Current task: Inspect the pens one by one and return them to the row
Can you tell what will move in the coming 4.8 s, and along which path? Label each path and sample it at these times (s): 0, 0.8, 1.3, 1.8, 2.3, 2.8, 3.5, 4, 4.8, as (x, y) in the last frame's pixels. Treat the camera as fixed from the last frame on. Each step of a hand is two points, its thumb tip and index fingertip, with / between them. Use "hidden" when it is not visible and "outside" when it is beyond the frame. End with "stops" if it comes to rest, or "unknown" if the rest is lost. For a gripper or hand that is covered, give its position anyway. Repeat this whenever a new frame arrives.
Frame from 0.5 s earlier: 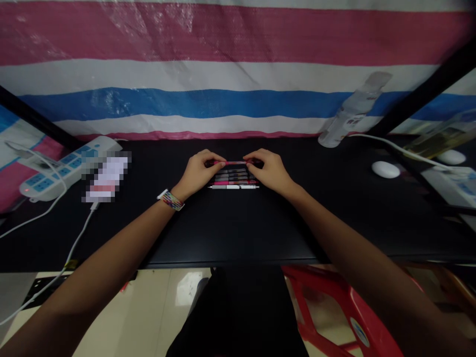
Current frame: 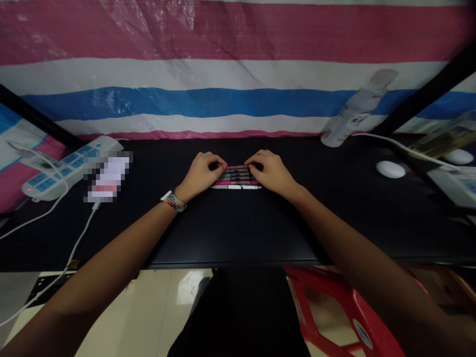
white pen: (237, 187) (237, 187) (237, 187) (234, 199) (243, 180) (235, 159) (234, 155) (237, 153) (241, 146)
left hand: (224, 166)/(227, 168) (227, 158)/(231, 162) (229, 164)/(232, 168) (226, 161)/(229, 165) (231, 160)/(231, 173) (224, 156)/(226, 158) (219, 146)/(219, 144) (225, 149)/(221, 153) (217, 149)/(212, 146)
right hand: (251, 166)/(243, 167) (243, 162)/(236, 163) (240, 169)/(238, 177) (222, 201)/(227, 201) (234, 178)/(226, 178) (251, 156)/(247, 159) (247, 155)/(247, 153) (254, 148)/(254, 148) (264, 143)/(263, 144)

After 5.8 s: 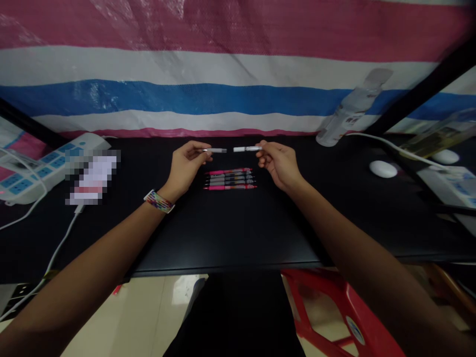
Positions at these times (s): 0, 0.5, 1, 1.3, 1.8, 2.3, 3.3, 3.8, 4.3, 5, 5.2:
left hand: (214, 152)/(210, 150) (217, 151)/(211, 168) (219, 156)/(214, 157) (219, 153)/(218, 152) (219, 153)/(219, 145) (222, 155)/(216, 136) (221, 154)/(222, 153) stops
right hand: (257, 137)/(259, 148) (250, 142)/(252, 152) (249, 146)/(252, 151) (252, 144)/(254, 147) (249, 146)/(249, 148) (249, 148)/(248, 149) (261, 140)/(246, 139) (260, 137)/(252, 141) stops

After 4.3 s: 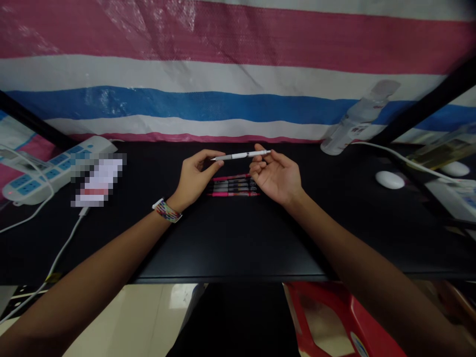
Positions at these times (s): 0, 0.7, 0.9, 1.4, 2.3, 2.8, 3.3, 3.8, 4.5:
white pen: (240, 156) (240, 156) (241, 156) (242, 157) (234, 169) (234, 175) stops
left hand: (226, 161)/(225, 156) (227, 162)/(225, 157) (227, 162)/(224, 157) (226, 162)/(224, 157) (220, 168)/(223, 170) (218, 172)/(222, 175) (219, 164)/(221, 164) (221, 160)/(227, 168) (226, 165)/(230, 173)
right hand: (267, 146)/(254, 146) (263, 146)/(253, 147) (265, 146)/(255, 147) (263, 150)/(256, 147) (248, 170)/(240, 168) (249, 172)/(240, 173) (248, 170)/(238, 166) (242, 171)/(234, 170) (239, 179)/(231, 182)

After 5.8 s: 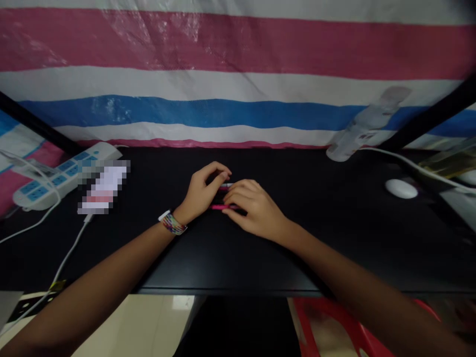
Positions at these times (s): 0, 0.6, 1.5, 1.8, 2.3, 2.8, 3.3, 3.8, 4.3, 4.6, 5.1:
pink pen: (226, 207) (236, 178) (236, 171) (237, 173) (234, 171) (236, 167) (239, 167) (238, 167) (237, 163) stops
left hand: (226, 173)/(229, 176) (227, 173)/(229, 175) (228, 173)/(229, 172) (229, 175)/(231, 174) (229, 174)/(226, 171) (228, 173)/(225, 162) (224, 168)/(223, 168) (219, 163)/(219, 178) (217, 164)/(216, 159) (216, 163)/(214, 158) (220, 167)/(219, 161)
right hand: (222, 209)/(223, 211) (242, 176)/(244, 177) (247, 172)/(247, 169) (248, 172)/(248, 168) (248, 171)/(248, 167) (252, 167)/(252, 164) (252, 167)/(254, 164) (254, 165)/(254, 163) (264, 161)/(263, 160) (269, 162)/(268, 156) (268, 159)/(266, 159)

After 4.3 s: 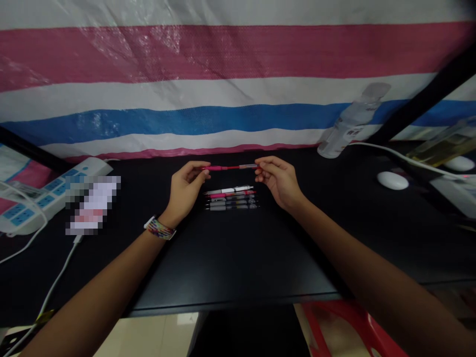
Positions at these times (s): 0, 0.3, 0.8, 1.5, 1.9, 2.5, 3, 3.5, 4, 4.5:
left hand: (211, 170)/(210, 165) (209, 169)/(208, 164) (214, 173)/(213, 167) (214, 172)/(214, 168) (216, 170)/(217, 185) (218, 174)/(220, 169) (218, 171)/(222, 182) (221, 176)/(219, 165) (221, 174)/(224, 171) (225, 181)/(229, 176)
right hand: (258, 163)/(256, 163) (263, 164)/(262, 158) (261, 162)/(260, 161) (260, 159)/(260, 163) (251, 163)/(251, 167) (250, 163)/(252, 172) (251, 163)/(250, 168) (248, 165)/(249, 168) (244, 170)/(244, 171) (249, 165)/(251, 174)

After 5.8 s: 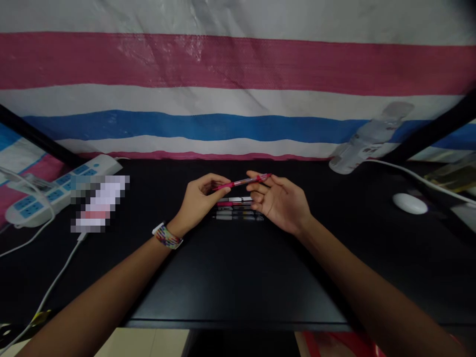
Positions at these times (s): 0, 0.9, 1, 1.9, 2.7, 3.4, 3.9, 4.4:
right hand: (268, 173)/(249, 173) (267, 174)/(254, 174) (262, 177)/(257, 177) (266, 176)/(264, 174) (269, 175)/(262, 172) (265, 175)/(263, 173) (268, 175)/(263, 172) (263, 177)/(257, 174)

